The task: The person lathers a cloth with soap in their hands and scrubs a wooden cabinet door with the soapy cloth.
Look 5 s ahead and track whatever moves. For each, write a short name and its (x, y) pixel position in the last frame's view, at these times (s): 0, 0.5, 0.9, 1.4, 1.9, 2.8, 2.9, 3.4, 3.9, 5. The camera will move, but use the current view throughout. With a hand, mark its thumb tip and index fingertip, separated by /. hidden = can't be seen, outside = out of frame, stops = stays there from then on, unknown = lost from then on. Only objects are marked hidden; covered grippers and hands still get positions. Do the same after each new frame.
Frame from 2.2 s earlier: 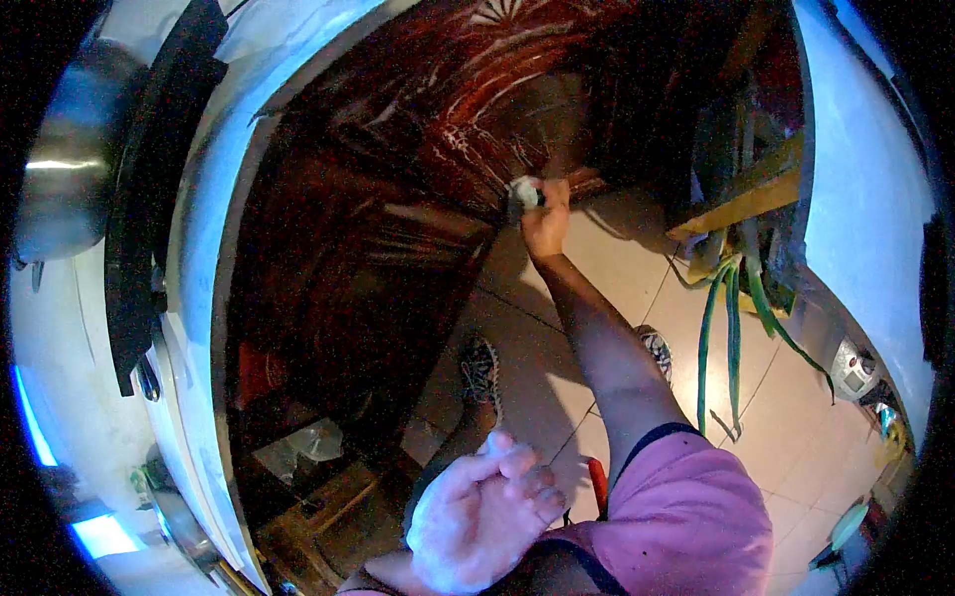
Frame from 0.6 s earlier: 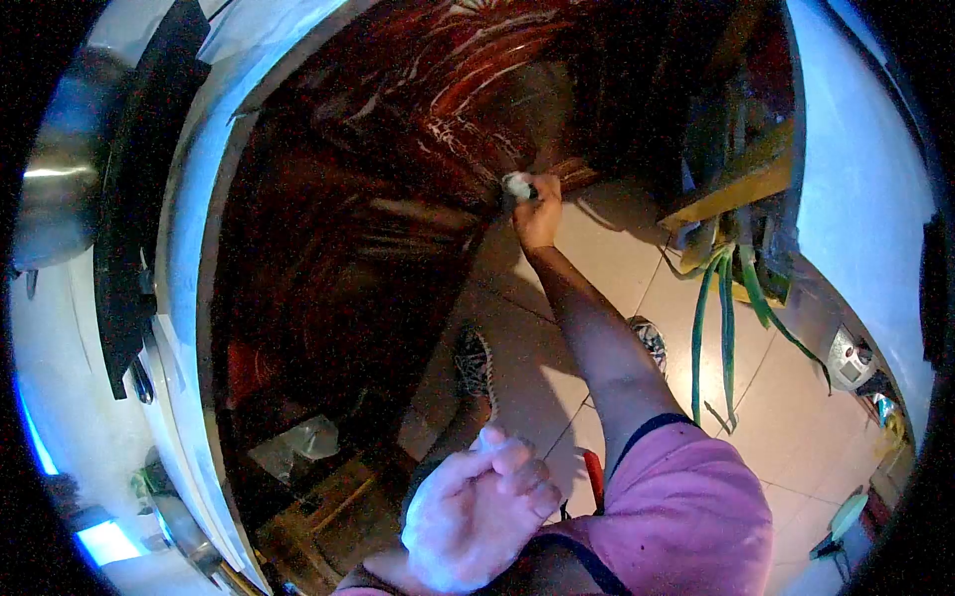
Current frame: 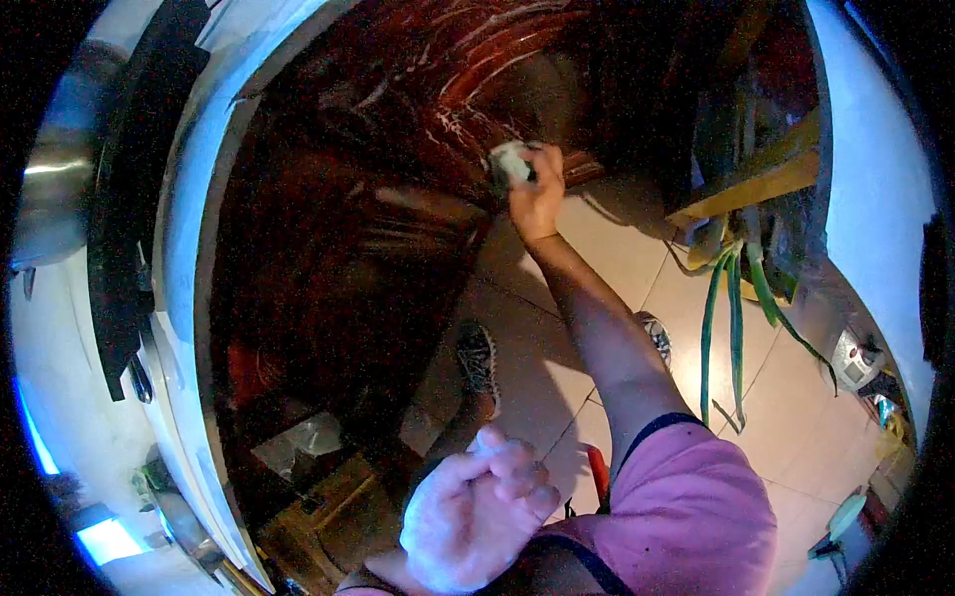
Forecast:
soapy white cloth: (509, 164) (507, 165) (525, 174) (526, 173) (529, 172) (550, 138) (564, 155) (572, 144) stops
left hand: (491, 458)/(495, 441) (503, 457)/(509, 438) (502, 460)/(501, 444) (512, 455)/(511, 438) (514, 458)/(522, 442) (511, 456)/(516, 438) (514, 457)/(520, 441) (517, 450)/(525, 432) (516, 449)/(528, 433) (527, 457)/(542, 442)
right hand: (514, 171)/(521, 154) (521, 176)/(520, 156) (533, 184)/(534, 165) (530, 184)/(535, 167) (540, 175)/(542, 159) (559, 127)/(573, 117) (571, 138)/(585, 129) (574, 128)/(591, 115) (575, 127)/(591, 115) (566, 132)/(581, 123)

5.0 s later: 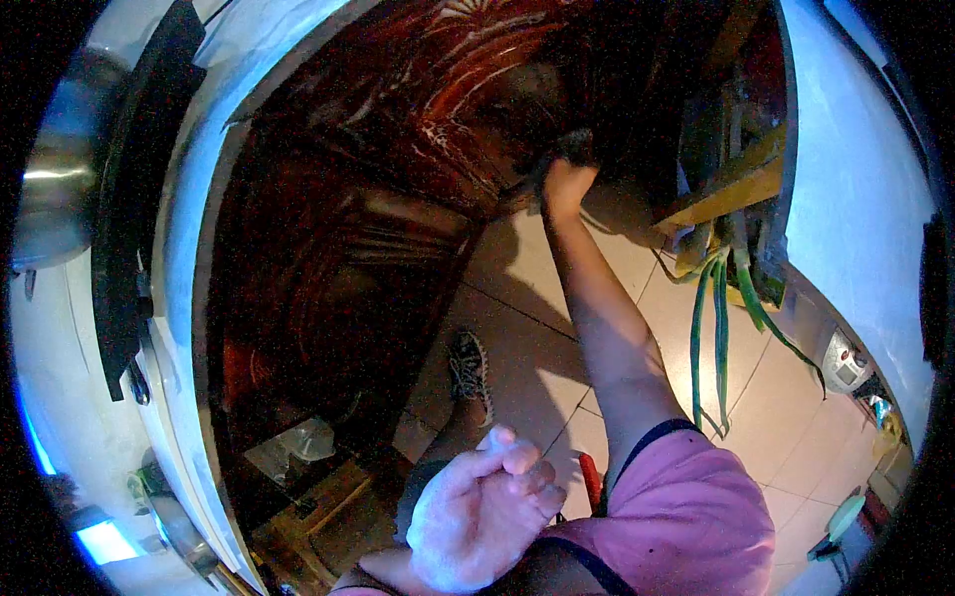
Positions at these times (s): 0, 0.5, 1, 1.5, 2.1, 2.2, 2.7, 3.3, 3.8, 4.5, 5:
soapy white cloth: (564, 153) (560, 168) (557, 163) (565, 156) (571, 148) (568, 119) (558, 82) (525, 89) (534, 82) (522, 87) (548, 85)
left hand: (502, 457)/(514, 442) (503, 454)/(514, 442) (480, 450)/(489, 442) (485, 450)/(494, 441) (493, 448)/(504, 433) (494, 449)/(504, 431) (493, 449)/(500, 433) (498, 450)/(512, 437) (509, 453)/(523, 439) (495, 453)/(506, 445) (482, 451)/(491, 445)
right hand: (553, 143)/(567, 134) (558, 165)/(569, 152) (561, 158)/(571, 144) (557, 150)/(577, 136) (553, 152)/(573, 136) (541, 133)/(565, 111) (530, 106)/(546, 72) (518, 126)/(512, 84) (532, 109)/(525, 78) (514, 107)/(527, 76) (534, 92)/(548, 66)

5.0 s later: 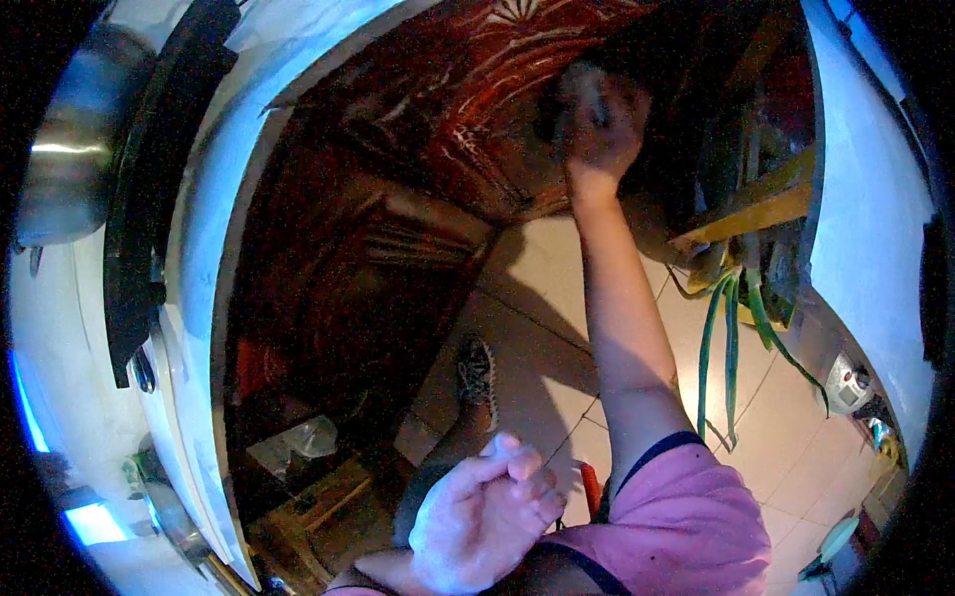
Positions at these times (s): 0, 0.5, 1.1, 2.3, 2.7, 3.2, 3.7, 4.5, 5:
soapy white cloth: (579, 97) (545, 104) (549, 99) (491, 132) (575, 112) (489, 138) (539, 99) (543, 93) (589, 104)
left hand: (506, 458)/(517, 453) (510, 452)/(521, 442) (500, 458)/(510, 446) (515, 457)/(523, 447) (518, 457)/(531, 445) (543, 455)/(557, 444) (514, 454)/(526, 444) (522, 454)/(533, 445) (531, 455)/(546, 445)
right hand: (564, 103)/(580, 78) (538, 116)/(550, 87) (542, 105)/(556, 85) (481, 137)/(504, 113) (597, 76)/(615, 70) (478, 150)/(499, 118) (522, 104)/(546, 92) (525, 99)/(551, 80) (596, 75)/(613, 71)

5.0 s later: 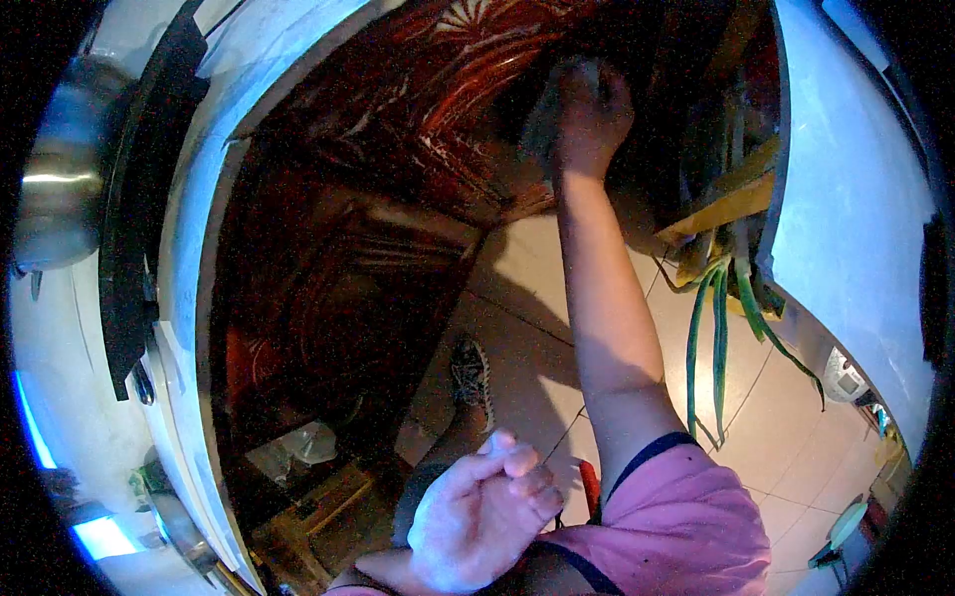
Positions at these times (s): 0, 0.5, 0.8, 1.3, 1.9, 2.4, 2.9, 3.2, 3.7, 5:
soapy white cloth: (558, 101) (491, 109) (551, 97) (547, 106) (530, 81) (464, 119) (439, 126) (572, 84) (435, 135) (416, 128)
left hand: (498, 457)/(511, 447) (504, 459)/(517, 445) (491, 459)/(504, 446) (472, 457)/(480, 449) (450, 481)/(457, 469) (449, 477)/(452, 472) (439, 485)/(449, 474) (435, 484)/(442, 475) (436, 484)/(442, 476) (442, 489)/(446, 479)
right hand: (562, 71)/(581, 66) (483, 118)/(495, 93) (543, 86)/(565, 75) (559, 83)/(584, 71) (512, 88)/(546, 60) (460, 128)/(476, 95) (459, 149)/(439, 117) (575, 73)/(585, 49) (454, 157)/(429, 128) (447, 152)/(418, 106)

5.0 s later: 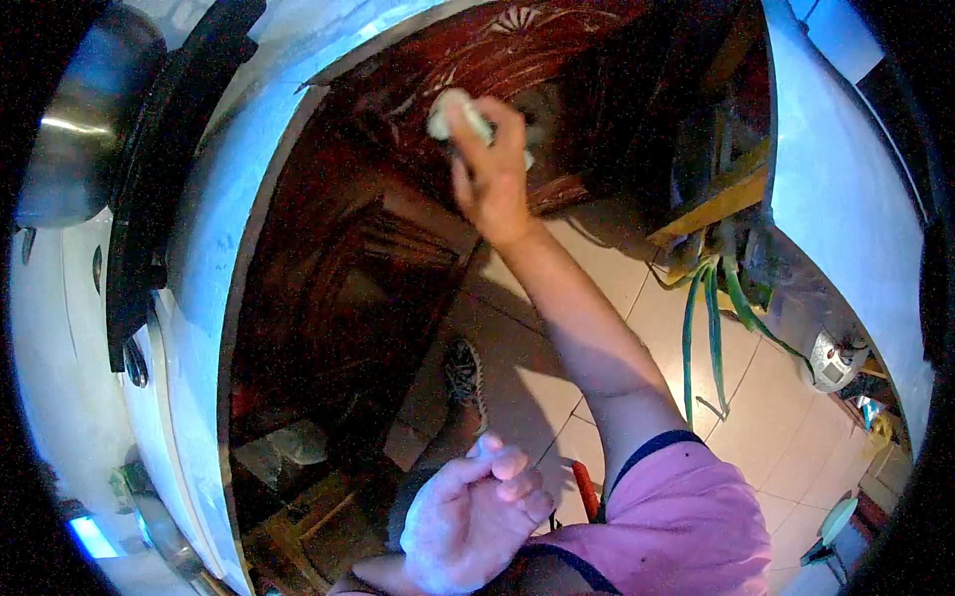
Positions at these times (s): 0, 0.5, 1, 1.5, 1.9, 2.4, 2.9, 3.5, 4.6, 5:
soapy white cloth: (455, 118) (559, 47) (603, 48) (627, 41) (482, 146) (412, 123) (419, 136) (426, 106) (362, 129) (578, 49)
left hand: (488, 457)/(496, 443) (496, 454)/(508, 440) (503, 454)/(511, 441) (501, 426)/(506, 410) (497, 307)/(501, 290) (407, 322)/(404, 298) (400, 281)/(409, 268) (428, 336)/(436, 327) (415, 333)/(416, 319) (408, 343)/(408, 329)
right hand: (478, 144)/(464, 96) (537, 83)/(555, 42) (603, 68)/(613, 22) (612, 64)/(627, 18) (510, 104)/(498, 56) (439, 128)/(433, 101) (442, 129)/(443, 107) (436, 122)/(428, 96) (379, 145)/(351, 122) (570, 5)/(573, 6)

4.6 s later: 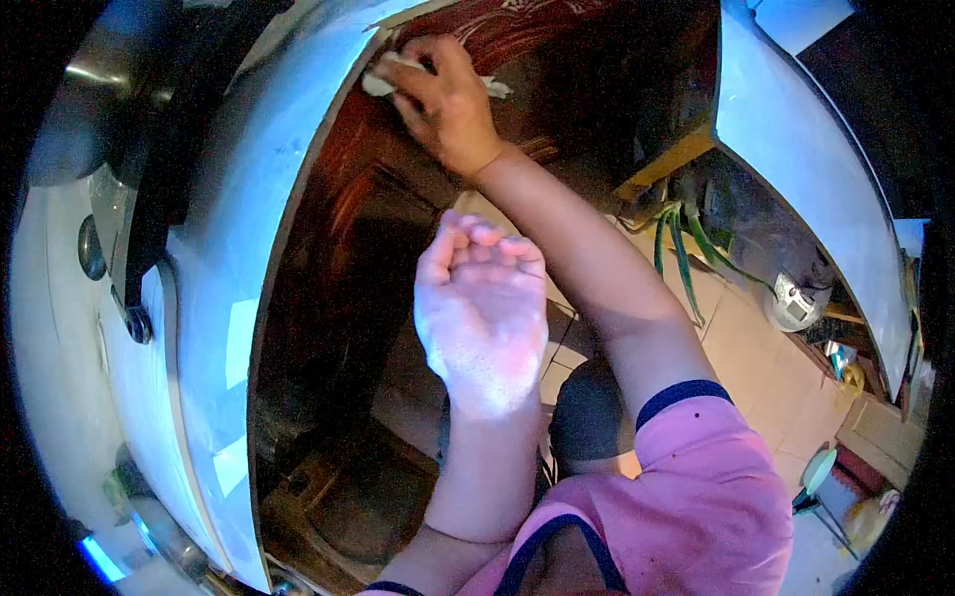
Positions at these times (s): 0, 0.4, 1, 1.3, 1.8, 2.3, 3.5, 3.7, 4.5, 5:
soapy white cloth: (392, 76) (569, 25) (592, 33) (489, 67) (547, 72) (540, 57) (624, 18) (506, 79) (554, 17) (528, 49)
left hand: (451, 231)/(453, 218) (447, 239)/(447, 226) (489, 228)/(495, 217) (504, 226)/(506, 216) (484, 231)/(492, 221) (461, 226)/(465, 220) (474, 220)/(476, 213) (482, 214)/(484, 206) (437, 227)/(434, 220) (433, 227)/(432, 222)
right hand: (403, 91)/(387, 68) outside (608, 0)/outside (499, 48)/(510, 33) outside outside outside outside/(551, 10) outside outside

